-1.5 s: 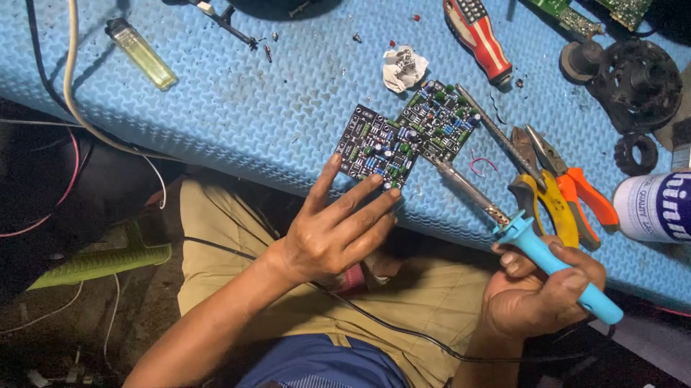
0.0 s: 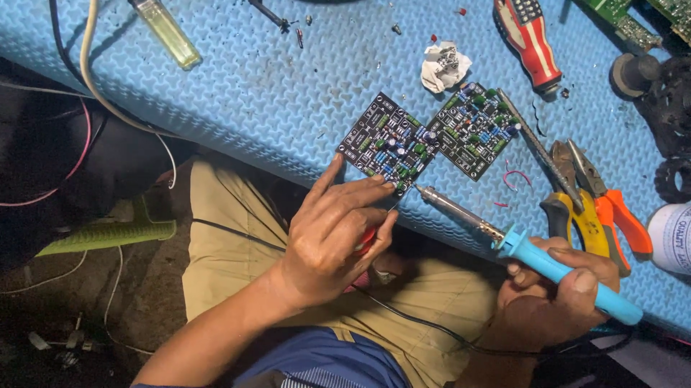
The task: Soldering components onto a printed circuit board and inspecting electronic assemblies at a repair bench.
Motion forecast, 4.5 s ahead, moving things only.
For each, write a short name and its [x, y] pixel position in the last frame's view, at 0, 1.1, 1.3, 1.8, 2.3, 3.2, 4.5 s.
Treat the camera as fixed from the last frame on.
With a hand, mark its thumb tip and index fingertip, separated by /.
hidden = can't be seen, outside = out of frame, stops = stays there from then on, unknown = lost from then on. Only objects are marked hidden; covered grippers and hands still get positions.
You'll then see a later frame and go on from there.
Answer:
blue-handled soldering iron: [513, 242] [510, 242] [509, 243] [509, 242] [508, 243] [508, 243] [529, 233]
circuit board with black top and red underside: [389, 145] [387, 145] [387, 145] [387, 144] [388, 143] [388, 144] [411, 145]
left hand: [394, 212]/[383, 222] [397, 210]/[383, 219] [396, 210]/[383, 219] [398, 208]/[383, 217] [399, 205]/[384, 214] [400, 205]/[387, 212] [412, 187]/[411, 184]
right hand: [583, 275]/[559, 264] [578, 276]/[556, 261] [579, 274]/[556, 262] [580, 274]/[557, 260] [578, 276]/[556, 262] [580, 277]/[555, 262] [594, 280]/[571, 253]

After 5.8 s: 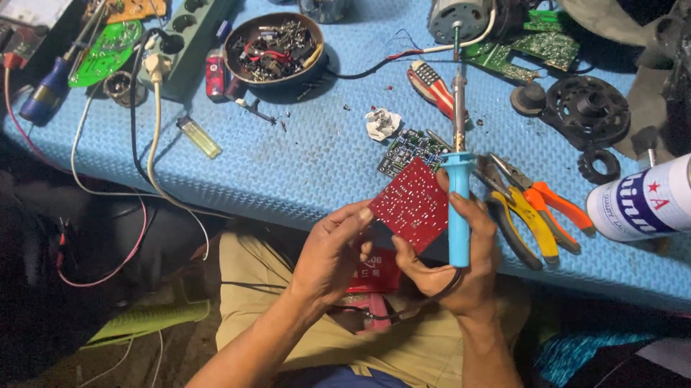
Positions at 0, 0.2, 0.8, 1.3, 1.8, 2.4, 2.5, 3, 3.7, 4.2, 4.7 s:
blue-handled soldering iron: [459, 164] [432, 158] [406, 159] [413, 234] [415, 231] [420, 204] [432, 191] [438, 179] [622, 343] [468, 263] [458, 257]
circuit board with black top and red underside: [413, 205] [405, 204] [398, 197] [398, 192] stops
small red solder wire spool: hidden hidden [351, 244] [338, 269] [338, 274] [333, 238] [325, 220] [336, 209] stops
left hand: [370, 215]/[382, 204] [366, 225]/[375, 230] [379, 229]/[386, 238] [372, 259]/[373, 261] [376, 273]/[372, 263] [368, 233]/[364, 234] [356, 214]/[352, 219] stops
right hand: [399, 237]/[453, 197] [402, 234]/[433, 186] [410, 221]/[414, 182] [399, 276]/[431, 273] [426, 272]/[431, 274] [412, 235]/[432, 240] [410, 228]/[436, 227] [418, 211]/[435, 211] [611, 321]/[625, 324] [499, 292]/[497, 268] [491, 280]/[486, 258]

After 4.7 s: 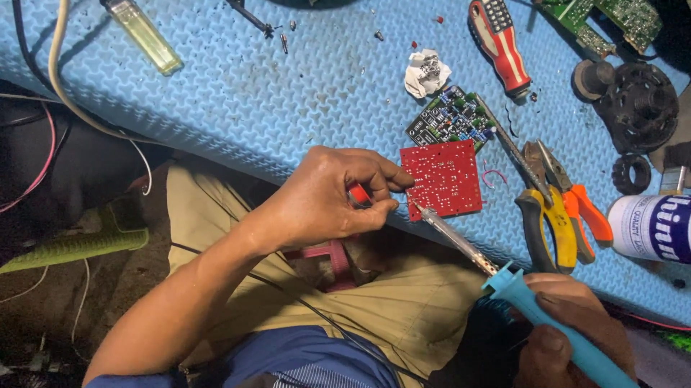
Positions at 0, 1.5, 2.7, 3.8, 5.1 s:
blue-handled soldering iron: [506, 283] [485, 290] [492, 301] [482, 293] [482, 294]
right hand: [549, 323]/[546, 295] [496, 337]/[503, 318] [501, 340]/[506, 322] [488, 339]/[498, 317] [487, 343]/[500, 320]

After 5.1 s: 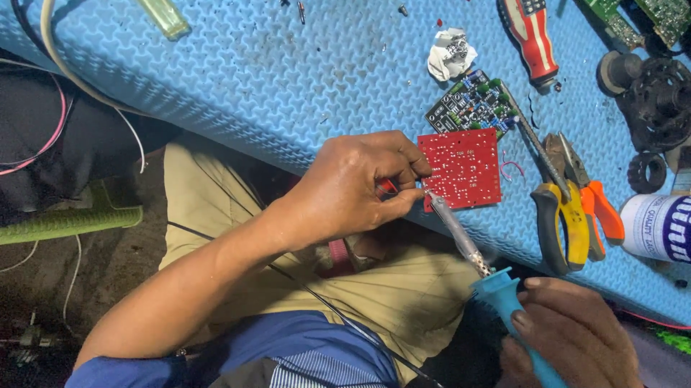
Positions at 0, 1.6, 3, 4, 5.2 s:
blue-handled soldering iron: [497, 289] [496, 293] [559, 304] [521, 284] [527, 291]
small red solder wire spool: [387, 188] [385, 192] [378, 229] [387, 298] [372, 189]
left hand: [417, 193]/[404, 200] [419, 195]/[406, 201] [437, 239]/[427, 242] [442, 296]/[435, 294] [411, 191]/[391, 195]
right hand: [500, 338]/[514, 316] [503, 337]/[516, 320] [560, 349]/[521, 313] [525, 328]/[500, 284] [551, 333]/[553, 311]

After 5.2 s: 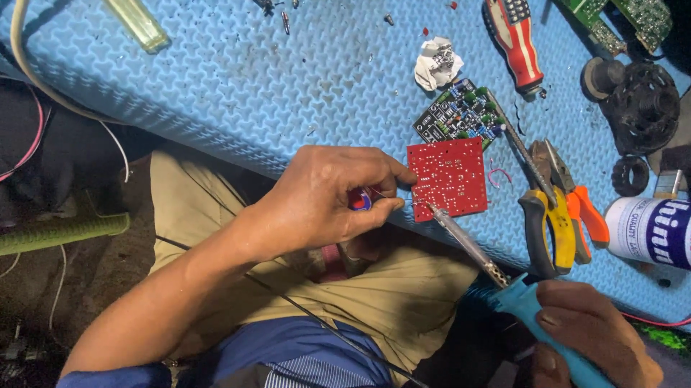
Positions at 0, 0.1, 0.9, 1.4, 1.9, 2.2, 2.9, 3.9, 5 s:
blue-handled soldering iron: [516, 296] [515, 295] [509, 290] [520, 295] [508, 292] [508, 293] [509, 293] [538, 305] [528, 242]
circuit board with black top and red underside: [447, 179] [447, 178] [445, 176] [444, 176] [444, 176] [444, 175] [444, 176] [444, 176] [453, 200]
small red solder wire spool: [361, 199] [361, 198] [360, 199] [358, 197] [361, 199] [361, 199] [361, 200] [357, 189] [371, 165]
left hand: [400, 201]/[380, 205] [399, 201]/[379, 205] [399, 202]/[380, 204] [401, 202]/[379, 206] [400, 203]/[383, 204] [401, 203]/[385, 202] [399, 202]/[388, 202] [403, 194]/[385, 193] [414, 181]/[405, 181]
right hand: [539, 338]/[541, 317] [536, 338]/[538, 315] [526, 329]/[531, 306] [536, 344]/[541, 312] [516, 345]/[529, 307] [517, 351]/[527, 310] [522, 347]/[529, 312] [560, 324]/[557, 331] [481, 284]/[505, 277]

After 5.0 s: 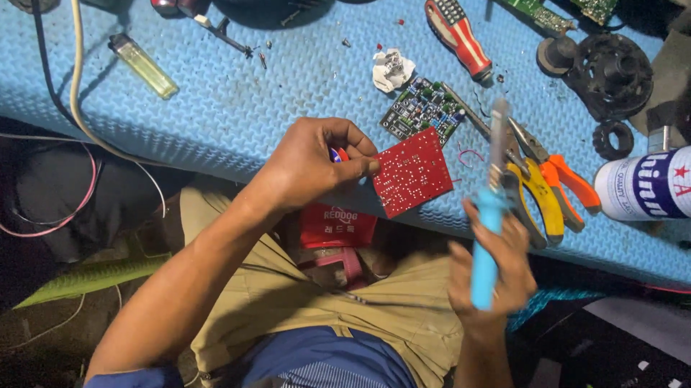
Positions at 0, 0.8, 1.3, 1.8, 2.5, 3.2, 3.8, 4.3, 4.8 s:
blue-handled soldering iron: [491, 203] [436, 331] [481, 270] [468, 268] [451, 271] [452, 282] [539, 331] [472, 304] [475, 284]
circuit board with black top and red underside: [411, 172] [409, 173] [408, 258] [400, 266] [384, 267] [383, 271] [354, 245] [397, 333] [417, 317]
small red solder wire spool: [339, 155] [315, 197] [326, 287] [325, 303] [318, 313] [318, 318] [295, 277] [337, 300] [351, 280]
left hand: [379, 163]/[370, 164] [356, 192]/[347, 175] [365, 283]/[360, 238] [365, 302]/[366, 265] [356, 314]/[356, 282] [355, 319]/[359, 282] [328, 273]/[339, 235] [375, 323]/[401, 295] [388, 305]/[416, 260]
right hand: [457, 249]/[476, 238] [432, 364]/[427, 345] [415, 324]/[478, 310] [414, 314]/[459, 302] [414, 306]/[444, 305] [413, 310]/[444, 316] [500, 342]/[520, 365] [396, 365]/[459, 344] [398, 343]/[463, 328]

